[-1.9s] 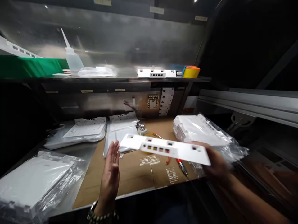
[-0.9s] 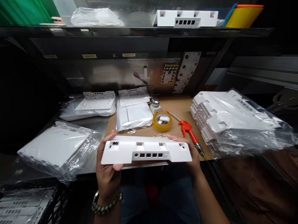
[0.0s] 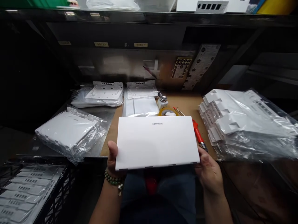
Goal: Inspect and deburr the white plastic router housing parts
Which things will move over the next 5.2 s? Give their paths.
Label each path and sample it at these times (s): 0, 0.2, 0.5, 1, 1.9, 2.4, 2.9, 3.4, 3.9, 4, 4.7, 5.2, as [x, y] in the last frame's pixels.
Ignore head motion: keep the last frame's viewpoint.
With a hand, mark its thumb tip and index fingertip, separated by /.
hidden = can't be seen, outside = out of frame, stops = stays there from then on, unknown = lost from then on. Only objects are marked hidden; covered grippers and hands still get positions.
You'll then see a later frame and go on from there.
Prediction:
white plastic router housing: [157, 142] [155, 143] [151, 141] [151, 144] [161, 143] [133, 136] [120, 136] [130, 133] [130, 126] [130, 126] [133, 128] [125, 132]
small white wiping pad: [170, 115] [170, 115] [170, 115] [170, 115] [170, 115] [170, 115] [169, 114] [166, 96] [167, 95] [159, 101] [125, 156] [172, 135]
left hand: [106, 139]/[134, 136] [105, 139]/[135, 133] [105, 135]/[131, 128] [117, 138]/[127, 132] [137, 148]/[143, 143] [109, 139]/[118, 127] [97, 137]/[100, 131] [106, 132]/[116, 123] [106, 125]/[119, 116] [107, 124]/[120, 115] [112, 127]/[123, 116] [90, 132]/[99, 119]
right hand: [200, 153]/[191, 144] [199, 158]/[189, 148] [197, 155]/[185, 144] [193, 153]/[184, 145] [190, 147]/[191, 141] [171, 131]/[167, 125] [171, 115]/[172, 114] [167, 95]/[168, 94] [163, 97]/[165, 94] [158, 101]/[157, 97] [131, 156]/[127, 153] [174, 135]/[171, 131]

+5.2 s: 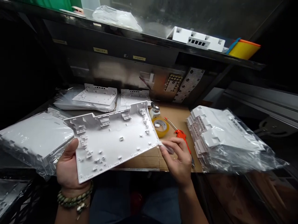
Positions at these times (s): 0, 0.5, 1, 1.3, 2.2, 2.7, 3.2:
white plastic router housing: [115, 141] [116, 144] [125, 160] [131, 156] [138, 155] [137, 152] [122, 143]
small white wiping pad: [163, 146] [162, 146] [165, 123] [166, 124] [139, 128] [139, 127] [159, 124]
left hand: [74, 139]/[87, 125] [80, 142]/[90, 131] [94, 155]/[104, 149] [102, 153]/[115, 139] [136, 146]/[130, 128] [134, 144]/[127, 126] [88, 138]/[110, 122]
right hand: [165, 146]/[163, 142] [164, 146]/[161, 143] [166, 126]/[164, 123] [169, 126]/[169, 124] [145, 133]/[142, 127] [146, 131]/[144, 126] [160, 124]/[163, 123]

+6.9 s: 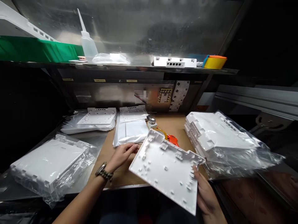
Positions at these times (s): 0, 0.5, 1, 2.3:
white plastic router housing: [167, 171] [179, 161] [171, 157] [149, 147]
left hand: [139, 146]/[138, 148] [133, 137]/[130, 136] [135, 140]/[131, 135] [127, 126]/[126, 125]
right hand: [191, 166]/[182, 164] [201, 164]/[192, 159] [189, 162]/[183, 157] [156, 157]/[155, 152]

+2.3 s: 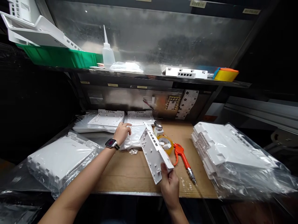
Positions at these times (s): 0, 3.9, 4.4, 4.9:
white plastic router housing: [156, 154] hidden hidden [79, 154]
white plastic router housing: hidden hidden [237, 148] [143, 172]
clear plastic bag: [135, 135] hidden hidden [81, 159]

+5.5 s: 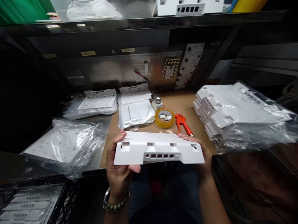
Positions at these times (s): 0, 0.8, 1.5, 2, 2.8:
white plastic router housing: [158, 149] [156, 149] [151, 148] [149, 152] [148, 144]
left hand: [139, 164]/[123, 135] [99, 152]/[132, 133] [101, 148]/[129, 133] [94, 160]/[121, 135] [120, 144]/[121, 137]
right hand: [184, 148]/[185, 139] [200, 153]/[191, 144] [198, 155]/[186, 145] [194, 157]/[185, 148] [187, 151]/[183, 142]

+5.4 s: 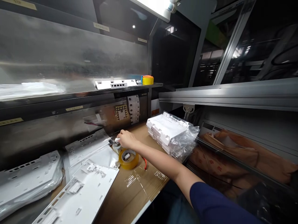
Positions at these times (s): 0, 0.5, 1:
small white wiping pad: [117, 139] [118, 138] [97, 185]
right hand: [118, 143]/[119, 138] [115, 141]/[117, 136] [110, 182]/[108, 179]

